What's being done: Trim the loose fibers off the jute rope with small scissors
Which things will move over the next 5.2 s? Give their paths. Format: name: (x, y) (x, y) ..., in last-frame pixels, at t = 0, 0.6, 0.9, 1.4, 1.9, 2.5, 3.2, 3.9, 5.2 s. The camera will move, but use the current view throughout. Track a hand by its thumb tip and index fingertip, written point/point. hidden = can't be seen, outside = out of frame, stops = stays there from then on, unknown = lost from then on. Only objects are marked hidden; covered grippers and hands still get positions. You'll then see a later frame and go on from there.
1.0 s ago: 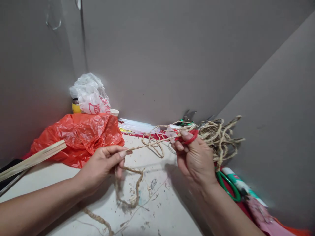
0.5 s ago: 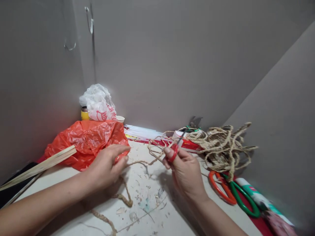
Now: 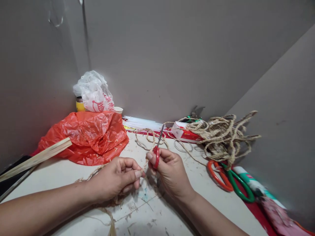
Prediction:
small red-handled scissors: (157, 152) (154, 152) (147, 158) (143, 160) (146, 158) (143, 159) stops
length of jute rope: (144, 172) (134, 152) (131, 149) (131, 150) (129, 149) (130, 149) (128, 150) (128, 153) (127, 153)
left hand: (144, 170)/(140, 176) (133, 157)/(135, 156) (130, 153)/(133, 150) (131, 153)/(133, 150) (129, 151)/(132, 147) (130, 151)/(134, 147) (127, 151)/(130, 150) (131, 155)/(128, 152) (130, 155)/(129, 150)
right hand: (147, 155)/(153, 164) (147, 154)/(154, 165) (147, 164)/(154, 168) stops

